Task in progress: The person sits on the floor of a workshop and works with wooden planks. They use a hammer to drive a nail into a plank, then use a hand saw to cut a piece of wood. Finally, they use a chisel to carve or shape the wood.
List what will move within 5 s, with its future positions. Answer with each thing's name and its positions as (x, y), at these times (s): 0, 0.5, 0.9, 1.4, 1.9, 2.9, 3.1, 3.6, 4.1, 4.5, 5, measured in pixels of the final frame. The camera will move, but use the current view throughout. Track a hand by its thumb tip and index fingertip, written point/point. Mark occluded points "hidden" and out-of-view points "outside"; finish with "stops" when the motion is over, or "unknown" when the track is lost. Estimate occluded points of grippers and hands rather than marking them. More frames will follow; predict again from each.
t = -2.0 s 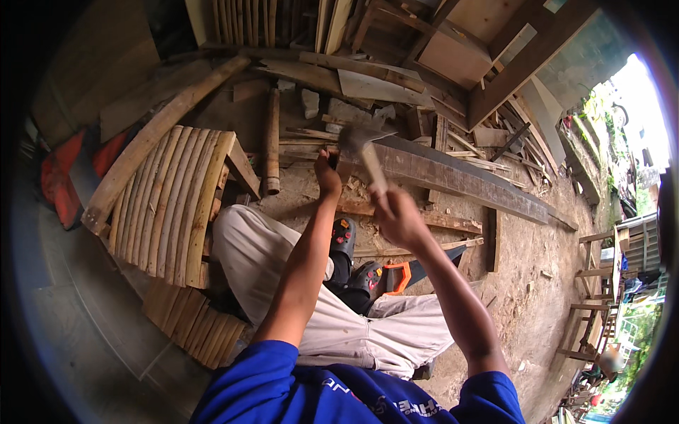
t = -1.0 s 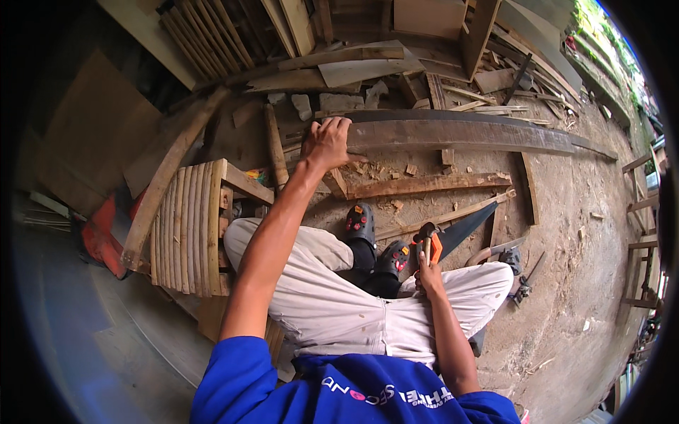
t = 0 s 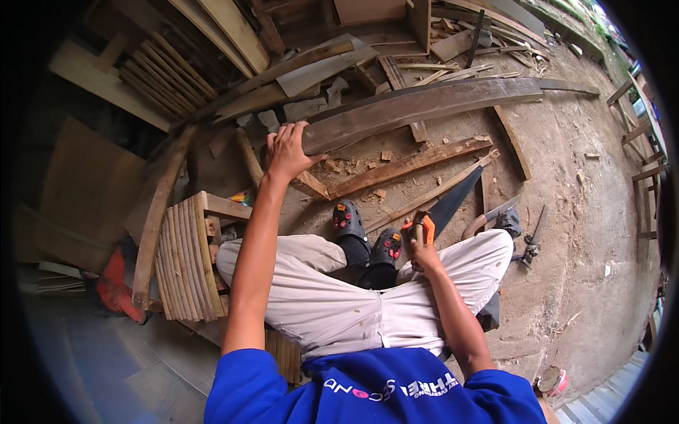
claw hammer with wooden handle: (419, 232) (462, 220) (471, 224) (539, 241) (483, 280) (478, 274) (478, 274) (478, 274) (478, 274) hidden hidden
hand saw with orange handle: (445, 208) (445, 208) (445, 208) (445, 208) (445, 208) (445, 207) (446, 207) (446, 211) (471, 228) (502, 260) (502, 256)
U-shaped frame of thick wooden beams: (414, 106) (419, 106) (387, 114) stops
left hand: (322, 156)/(305, 125) (319, 157)/(303, 125) (330, 164)/(312, 117) (410, 197)/(410, 148) (347, 187)/(345, 152) (255, 167)/(257, 153) (354, 224)/(360, 187) (372, 249)/(380, 215) (323, 189)/(322, 169) (294, 174)/(294, 161) (277, 190)/(267, 182)
right hand: (412, 239)/(412, 253) (446, 223)/(445, 232) (460, 223)/(459, 226) (523, 234)/(520, 239) (461, 277)/(480, 281) (415, 233)/(437, 236) (410, 243)/(432, 241) (417, 248)/(427, 257) (461, 259)/(465, 267) (483, 273)/(479, 284) (454, 239)/(462, 241)

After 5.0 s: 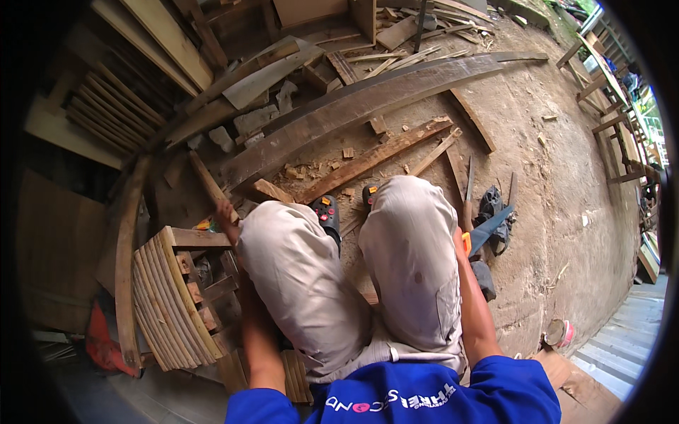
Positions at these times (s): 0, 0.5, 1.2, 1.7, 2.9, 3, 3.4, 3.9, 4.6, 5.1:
hand saw with orange handle: (486, 230) (459, 214) stops
U-shaped frame of thick wooden beams: (345, 111) (337, 101) (310, 64) (308, 56) (302, 60) (308, 60) (312, 58) (336, 57) (339, 68) (349, 88)
grooved wood block with white streaks: (348, 76) (348, 76) (348, 76) (350, 80) (329, 55) (336, 54) (361, 90) (417, 127) (411, 123) (420, 154)
left hand: (246, 209)/(233, 203) (266, 187)/(254, 178) (246, 154)/(243, 147) (245, 166)/(240, 158) (250, 167)/(244, 158) (249, 167)/(244, 158) (249, 169)/(243, 161) (225, 157)/(217, 145) (232, 163)/(226, 165) (237, 162)/(234, 175)
right hand: (433, 223)/(441, 223) (388, 170)/(400, 158) (381, 173)/(376, 148) (369, 134)/(384, 117) (368, 98)/(380, 97) (367, 84)/(375, 85) (395, 161)/(410, 145) (415, 197)/(436, 185) (414, 159)/(433, 148) (416, 190)/(435, 184)

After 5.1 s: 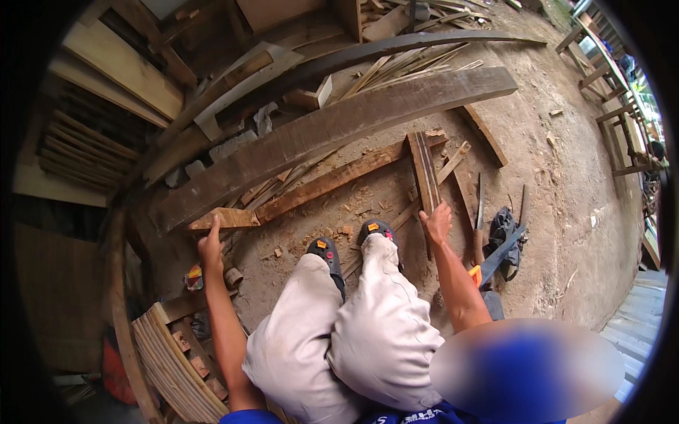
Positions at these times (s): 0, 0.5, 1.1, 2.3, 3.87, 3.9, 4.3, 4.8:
U-shaped frame of thick wooden beams: (334, 124) (321, 137) (301, 158) (289, 194) (276, 210) (273, 206) (268, 211) (264, 214)
grooved wood block with white streaks: (425, 185) (423, 206) stops
left hand: (216, 215)/(216, 224) (208, 211)/(205, 213) (184, 251)/(184, 252) (239, 257)/(216, 229) (238, 267)/(205, 233) (235, 268)/(202, 235) (211, 291)/(174, 264) (151, 353)/(124, 342)
right hand: (420, 215)/(441, 206) (474, 102)/(443, 98) (389, 113)/(380, 121) (410, 134)/(399, 136) (314, 217)/(289, 165) (314, 216)/(287, 163) (288, 233)/(239, 191) (265, 257)/(211, 226)

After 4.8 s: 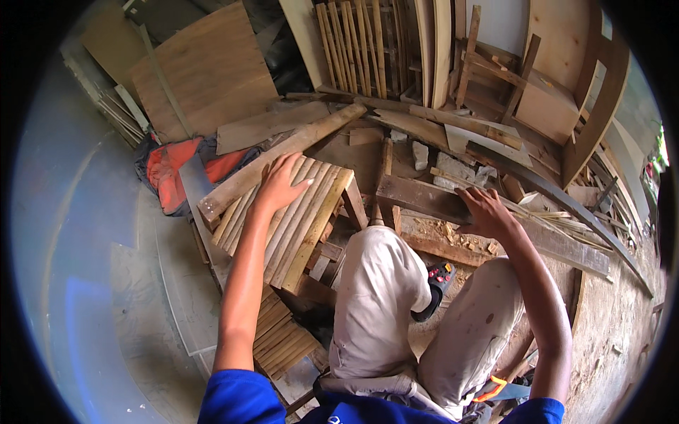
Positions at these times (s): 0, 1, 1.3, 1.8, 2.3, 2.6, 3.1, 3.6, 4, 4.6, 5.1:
U-shaped frame of thick wooden beams: (483, 215) (495, 206) (496, 205) (517, 223) (547, 218) (549, 207) (561, 214) (572, 224) (522, 186) (496, 157) (506, 164)
bamboo slat stool: (289, 220) (281, 215) (285, 204) stops
left hand: (308, 181)/(299, 151) (342, 199)/(334, 170) (444, 205)/(454, 168) (497, 226)/(525, 206) (526, 223)/(553, 200) (540, 218)/(552, 192) (543, 222)/(557, 193) (556, 240)/(566, 208) (511, 274)/(519, 263) (485, 273)/(489, 250) (478, 269)/(487, 256)
right hand: (461, 233)/(459, 187) (473, 218)/(481, 184) (509, 228)/(519, 194) (555, 272)/(571, 263) (497, 337)/(512, 339) (526, 329)/(542, 329) (532, 328)/(550, 327) (546, 288)/(551, 292) (600, 236)/(591, 237) (522, 281)/(538, 279) (520, 338)/(538, 339)

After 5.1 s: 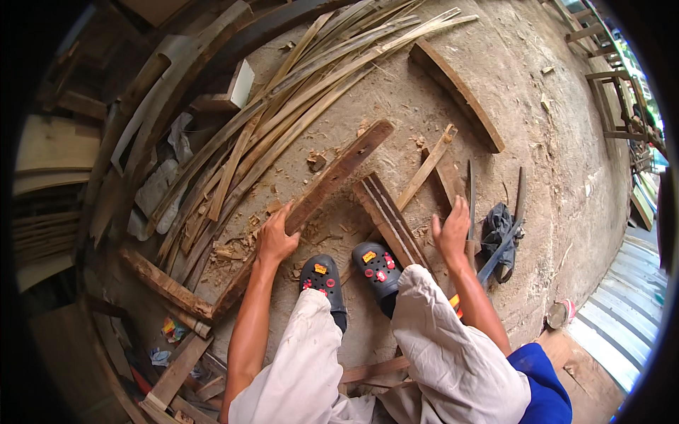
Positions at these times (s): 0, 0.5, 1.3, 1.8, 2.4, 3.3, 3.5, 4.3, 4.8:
U-shaped frame of thick wooden beams: (170, 106) (162, 107) (169, 95) (171, 89) (158, 115) (138, 88) (156, 98) (191, 154) (173, 187)
short flat brown plank: (451, 185) (449, 186) (452, 165) (375, 137) stops
medium brown wooden batten: (459, 93) (459, 93) (459, 93) (459, 93) (459, 93) (459, 93) (459, 93) (476, 154) (369, 419)
left hand: (298, 230)/(289, 203) (294, 239)/(286, 207) (290, 242)/(284, 212) (291, 240)/(284, 211) (255, 177)/(232, 154) (109, 155)/(99, 117) (115, 194)/(99, 141) (139, 339)/(107, 324) (133, 344)/(99, 326)
right hand: (436, 214)/(459, 195) (448, 207)/(468, 195) (448, 185)/(466, 165) (400, 151)/(412, 132) (329, 167)/(342, 182) (350, 155)/(349, 168) (409, 148)/(415, 149) (484, 171)/(490, 183) (428, 351)/(459, 311)

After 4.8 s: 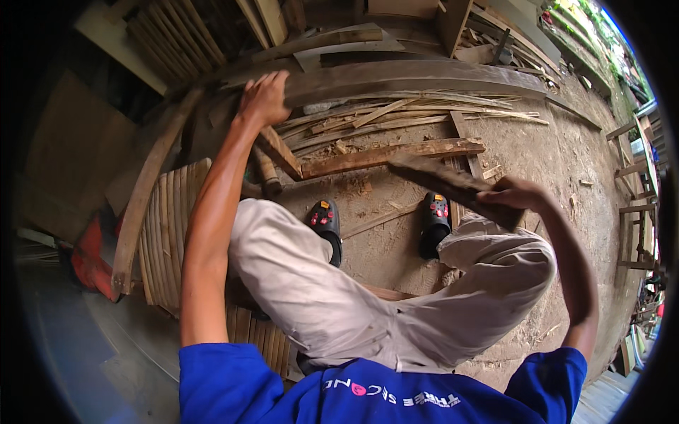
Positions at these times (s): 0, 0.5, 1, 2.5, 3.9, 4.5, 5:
U-shaped frame of thick wooden beams: (393, 78) (392, 74) (396, 90) (395, 115) (395, 115) (402, 95) (409, 92)
short flat brown plank: (467, 145) (467, 145) (467, 145) (471, 156) (463, 171) (466, 161) (466, 161)
medium brown wooden batten: (454, 191) (330, 203) (321, 190) (324, 194) (357, 151) stops
left hand: (284, 107)/(285, 75) (286, 98)/(293, 69) (289, 119)/(291, 89) (339, 211)/(304, 207) (411, 194)/(414, 181) (433, 168)/(434, 147) (434, 162)/(433, 146)
right hand: (480, 198)/(494, 207) (341, 232)/(355, 235) (377, 223)/(388, 221) (469, 179)/(487, 157) (456, 177)/(463, 148) (464, 177)/(478, 171) (445, 229)/(460, 220)

